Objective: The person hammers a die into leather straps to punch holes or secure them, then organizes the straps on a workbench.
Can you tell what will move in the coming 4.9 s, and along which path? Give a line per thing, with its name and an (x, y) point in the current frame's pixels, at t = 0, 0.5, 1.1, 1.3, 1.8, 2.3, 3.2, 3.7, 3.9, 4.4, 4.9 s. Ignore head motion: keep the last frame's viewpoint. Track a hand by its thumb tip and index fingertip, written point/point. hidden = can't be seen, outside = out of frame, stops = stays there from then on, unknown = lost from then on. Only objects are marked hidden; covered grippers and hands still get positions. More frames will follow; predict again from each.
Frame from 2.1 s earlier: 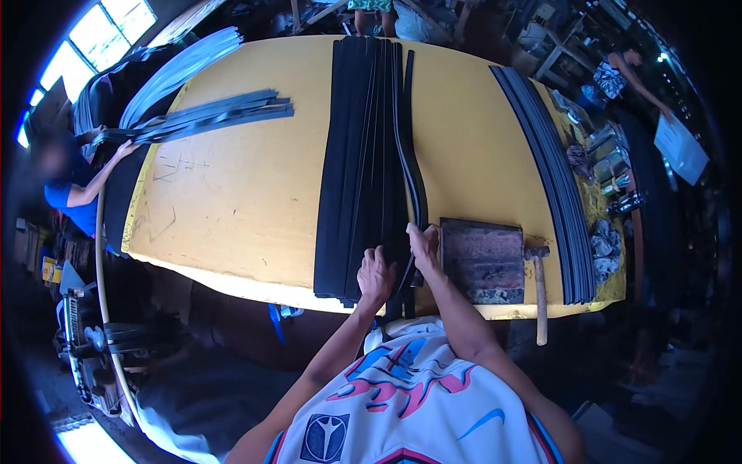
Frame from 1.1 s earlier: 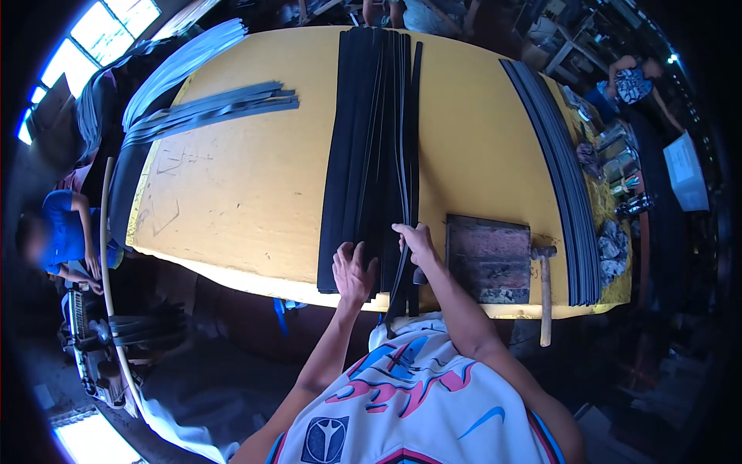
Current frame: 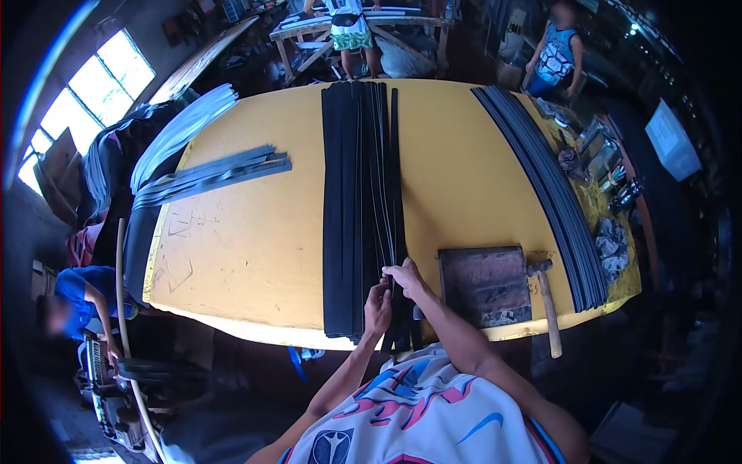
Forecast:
bundle of long black leather straps: (391, 220) (439, 213) (493, 274) (512, 288) (523, 217) (495, 176) (473, 197) (472, 194) (475, 196) (475, 199) (472, 188)
left hand: (387, 291)/(384, 282) (421, 212)/(445, 214) (429, 197)/(442, 197) (452, 167)/(463, 167) (495, 112)/(491, 106) (439, 79)/(424, 81) (617, 259)/(606, 268) (535, 245)/(532, 251) (494, 269)/(490, 278) (496, 275)/(505, 281) (488, 261)/(490, 265)
right hand: (383, 267)/(395, 264) (466, 279)/(470, 258) (554, 424)/(563, 393) (556, 425)/(561, 409) (549, 397)/(553, 381) (534, 318)/(534, 306) (487, 264)/(486, 260) (511, 305)/(508, 294) (516, 300)/(512, 295) (526, 285)/(516, 289) (496, 261)/(495, 269)

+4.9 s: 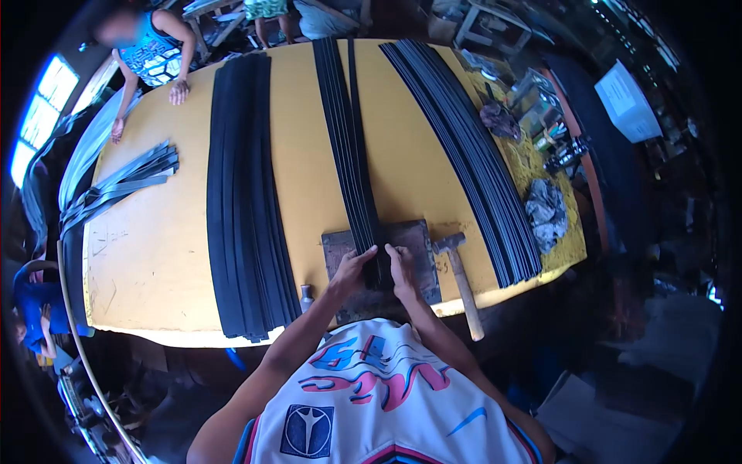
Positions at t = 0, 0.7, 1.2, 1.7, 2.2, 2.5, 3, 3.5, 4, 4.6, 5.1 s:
left hand: (374, 247)/(379, 249) (363, 213)/(365, 213) (357, 214)/(353, 218) (347, 208)/(346, 217) (380, 278)/(377, 261) (386, 310)/(389, 291) (398, 276)/(395, 245) (406, 270)/(406, 249) (396, 295)/(399, 270) (377, 279)/(373, 255) (365, 274)/(354, 247)
right hand: (388, 244)/(389, 251) (367, 204)/(369, 186) (374, 212)/(380, 202) (376, 213)/(384, 208) (387, 216)/(396, 214) (387, 211)/(396, 204) (395, 214)/(407, 206) (400, 218)/(410, 208) (387, 224)/(395, 209) (374, 233)/(381, 223) (361, 234)/(367, 222)

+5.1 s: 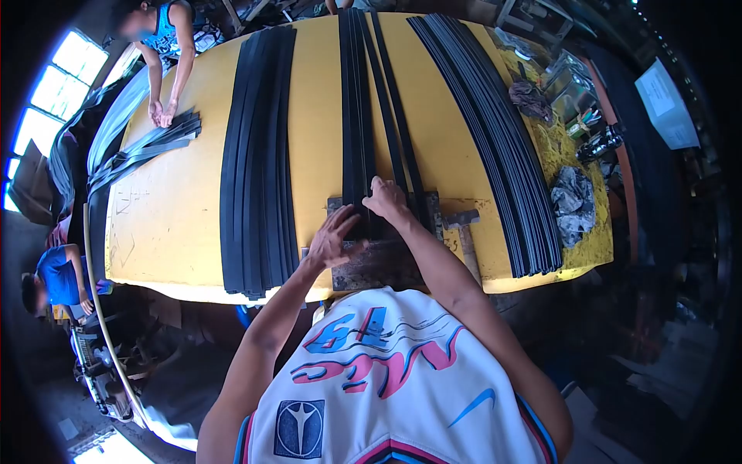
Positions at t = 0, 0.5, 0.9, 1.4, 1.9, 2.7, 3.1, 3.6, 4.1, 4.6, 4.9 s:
left hand: (364, 240)/(356, 212) (353, 194)/(333, 178) (350, 196)/(334, 182) (351, 199)/(336, 186) (368, 246)/(360, 214) (357, 259)/(338, 223) (345, 258)/(334, 231) (365, 251)/(363, 228) (372, 247)/(372, 225) (316, 262)/(300, 259) (310, 258)/(299, 259)
right hand: (367, 201)/(375, 189) (365, 204)/(374, 192) (359, 207)/(369, 194) (378, 203)/(384, 193) (412, 249)/(417, 216) (433, 248)/(432, 226) (428, 250)/(426, 232) (425, 253)/(428, 235) (445, 251)/(451, 237) (459, 253)/(479, 246) (460, 252)/(475, 246)

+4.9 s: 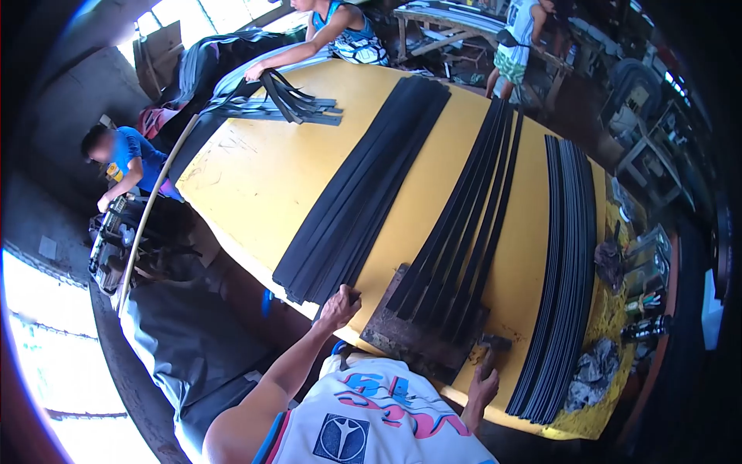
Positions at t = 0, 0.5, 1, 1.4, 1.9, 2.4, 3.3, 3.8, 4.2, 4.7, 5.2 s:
small metal punch die: (352, 296) (341, 352) (340, 347) (294, 354) (266, 381) (287, 409) (219, 370) (218, 392) (211, 387) (209, 384) (225, 399)
left hand: (360, 301)/(350, 295) (335, 341)/(342, 340) (336, 332)/(345, 332) (292, 339)/(301, 339) (262, 371)/(268, 371) (282, 400)/(288, 400) (221, 364)/(227, 366) (218, 388)/(223, 389) (213, 383)/(218, 385) (211, 378)/(216, 380) (222, 394)/(227, 396)
right hand: (478, 368)/(493, 369) (479, 367)/(490, 366) (476, 366)/(495, 364) (481, 363)/(503, 363) (490, 358)/(507, 357) (479, 365)/(499, 363) (256, 277)/(260, 268) (236, 264)/(239, 239) (238, 259)/(235, 236) stops

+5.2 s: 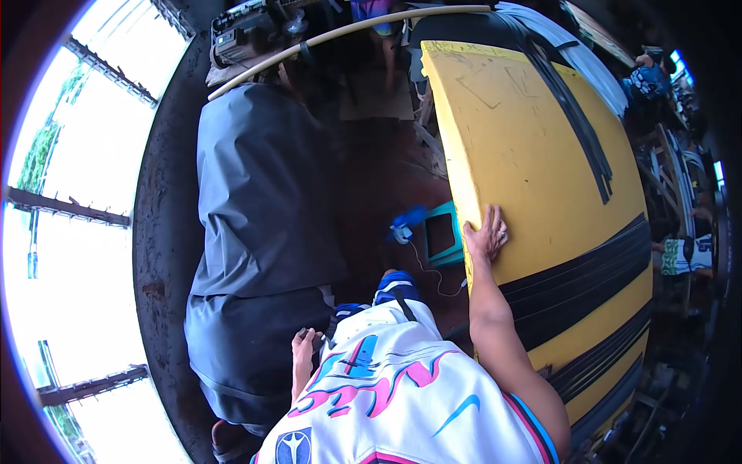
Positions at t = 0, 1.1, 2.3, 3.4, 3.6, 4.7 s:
small metal punch die: (313, 339) (314, 324) (312, 318) stops
left hand: (311, 328)/(314, 332) (315, 315)/(317, 318) (312, 309)/(314, 311) stops

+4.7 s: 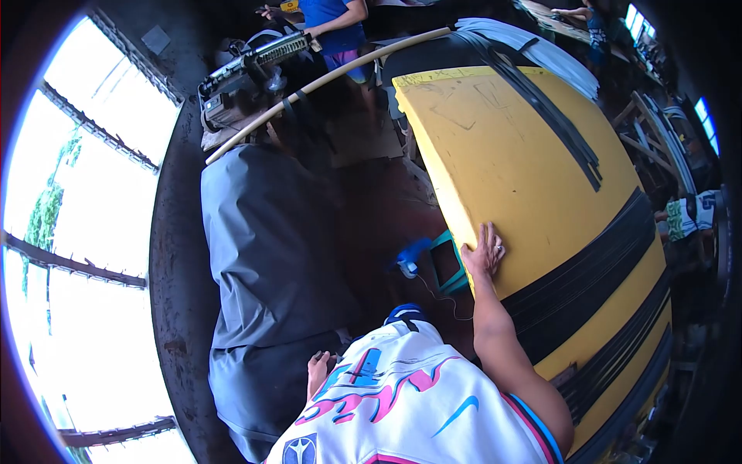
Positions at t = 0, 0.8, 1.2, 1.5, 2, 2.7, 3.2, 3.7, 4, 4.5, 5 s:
small metal punch die: (328, 361) (326, 364) (327, 367) (327, 376) hidden hidden hidden (488, 365) (509, 369) (521, 365) (522, 376)
left hand: (325, 351)/(328, 354) (326, 356)/(327, 357) (325, 358)/(327, 361) (323, 365)/(325, 367) (367, 322)/(364, 325) (483, 363)/(477, 361) (499, 382)/(493, 381) (503, 371)/(498, 368) (516, 375)/(512, 369) (533, 369)/(528, 363) (536, 380)/(532, 373)
right hand: (467, 246)/(484, 225) (467, 246)/(485, 225) (466, 247)/(483, 225) (466, 247)/(485, 225) (454, 265)/(461, 259) (496, 400)/(505, 380) (525, 419)/(535, 401) (518, 431)/(527, 426) (486, 452)/(490, 454) (398, 422)/(396, 421) (427, 447)/(423, 445)

